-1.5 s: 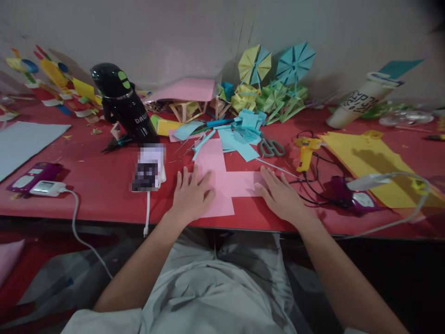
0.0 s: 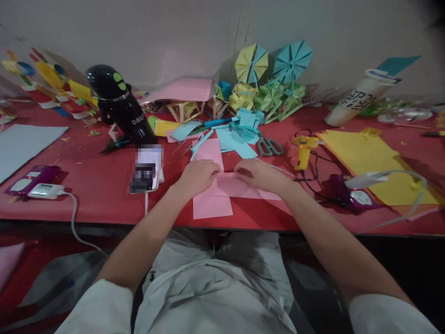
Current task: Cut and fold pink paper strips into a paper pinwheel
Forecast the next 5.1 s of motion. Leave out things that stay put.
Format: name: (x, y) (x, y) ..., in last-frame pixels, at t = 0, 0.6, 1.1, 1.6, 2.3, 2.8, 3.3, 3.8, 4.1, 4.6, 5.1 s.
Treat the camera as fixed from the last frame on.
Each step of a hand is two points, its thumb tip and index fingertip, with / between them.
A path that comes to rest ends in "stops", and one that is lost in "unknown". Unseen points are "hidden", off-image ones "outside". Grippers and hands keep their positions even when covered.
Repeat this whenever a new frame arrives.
left hand: (213, 174)/(217, 176) (210, 185)/(217, 179) (219, 195)/(218, 178) (217, 196)/(219, 177) (211, 195)/(212, 176) (209, 185)/(209, 179) (202, 177)/(206, 176) (201, 177)/(206, 177) (201, 176)/(204, 180) (200, 180)/(205, 182) (200, 184)/(207, 182)
right hand: (236, 175)/(234, 175) (239, 183)/(233, 181) (236, 188)/(230, 181) (229, 193)/(225, 177) (262, 193)/(259, 177) (257, 181)/(254, 180) (254, 173)/(255, 172) (248, 175)/(243, 176) (249, 177)/(242, 178) (253, 180)/(243, 179) (252, 187)/(242, 180)

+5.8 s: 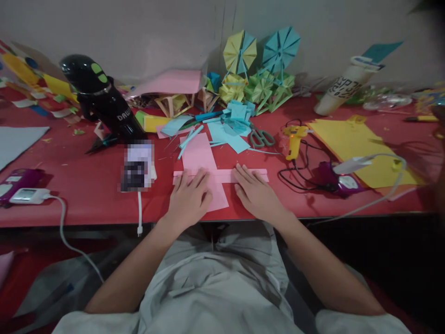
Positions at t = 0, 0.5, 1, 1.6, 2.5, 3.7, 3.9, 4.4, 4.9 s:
left hand: (206, 191)/(210, 174) (200, 188)/(202, 173) (198, 172)/(200, 176) (195, 172)/(200, 173) (195, 173)/(199, 175) (205, 190)/(206, 171) (203, 189)/(202, 170) (199, 189)/(197, 170) (192, 177)/(197, 177)
right hand: (239, 186)/(231, 170) (256, 182)/(250, 172) (242, 170)/(238, 171) (245, 169)/(239, 171) (246, 170)/(238, 169) (247, 179)/(240, 164) (250, 178)/(245, 164) (247, 180)/(245, 164) (248, 169)/(244, 168)

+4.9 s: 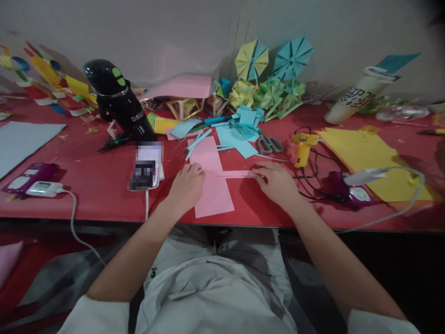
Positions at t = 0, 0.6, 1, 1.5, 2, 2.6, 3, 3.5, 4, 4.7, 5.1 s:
left hand: (199, 179)/(203, 180) (200, 173)/(204, 173) (199, 174)/(204, 176) (211, 195)/(213, 180) (211, 199)/(215, 181) (206, 198)/(209, 179) (207, 179)/(207, 181) (206, 169)/(211, 170) (210, 173)/(214, 175) (209, 169)/(214, 171) (196, 171)/(204, 170)
right hand: (255, 174)/(251, 173) (251, 171)/(250, 172) (259, 174)/(251, 174) (252, 190)/(247, 180) (244, 193)/(236, 176) (256, 189)/(251, 176) (256, 174)/(252, 177) (257, 169)/(250, 169) (255, 171)/(248, 172) (254, 166)/(248, 168) (258, 166)/(252, 166)

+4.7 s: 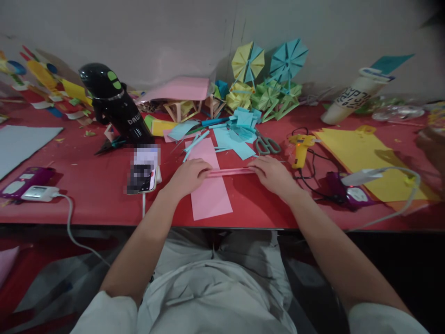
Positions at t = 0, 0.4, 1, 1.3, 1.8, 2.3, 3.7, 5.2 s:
yellow hot glue gun: (302, 147) (302, 147) (302, 147) (302, 147) (302, 147) (302, 146) (214, 167) (231, 165)
left hand: (206, 171)/(212, 172) (193, 173)/(201, 172) (190, 173)/(201, 173) (190, 172)/(199, 170) (190, 172)/(196, 169) (192, 175)/(199, 170) (192, 180)/(198, 169) (193, 179)/(198, 167)
right hand: (252, 167)/(246, 169) (256, 168)/(249, 168) (255, 167)/(247, 168) (257, 167)/(249, 165) (262, 167)/(254, 160) (287, 153)/(298, 156) (213, 178)/(210, 174) (231, 177)/(237, 178)

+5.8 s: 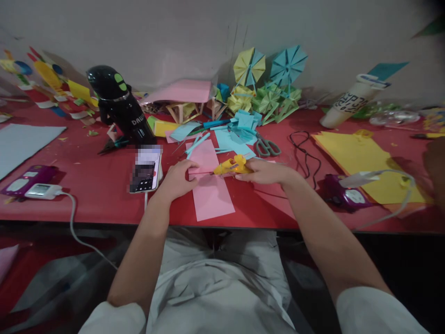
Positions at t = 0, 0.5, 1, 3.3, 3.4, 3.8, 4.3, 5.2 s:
yellow hot glue gun: (234, 165) (240, 165) (246, 166) hidden hidden (321, 146) (300, 143) (300, 143)
right hand: (234, 178)/(241, 180) (239, 179)/(242, 177) (246, 178)/(247, 178) unknown

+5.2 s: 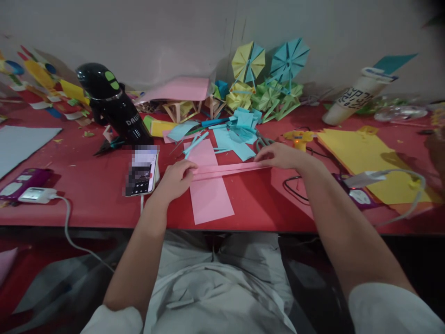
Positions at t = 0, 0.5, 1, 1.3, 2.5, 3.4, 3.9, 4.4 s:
left hand: (191, 173)/(198, 169) (192, 167)/(201, 162) (196, 174)/(200, 175) (209, 184)/(210, 172) (202, 168)/(212, 166) (207, 172)/(213, 174) (205, 171)/(213, 171) (211, 185)/(214, 179)
right hand: (257, 165)/(254, 165) (259, 163)/(255, 167) (266, 168)/(254, 170) (249, 176)/(243, 167) (244, 167)/(236, 168) (251, 172)/(241, 173) (250, 169)/(239, 170) (247, 180)/(240, 178)

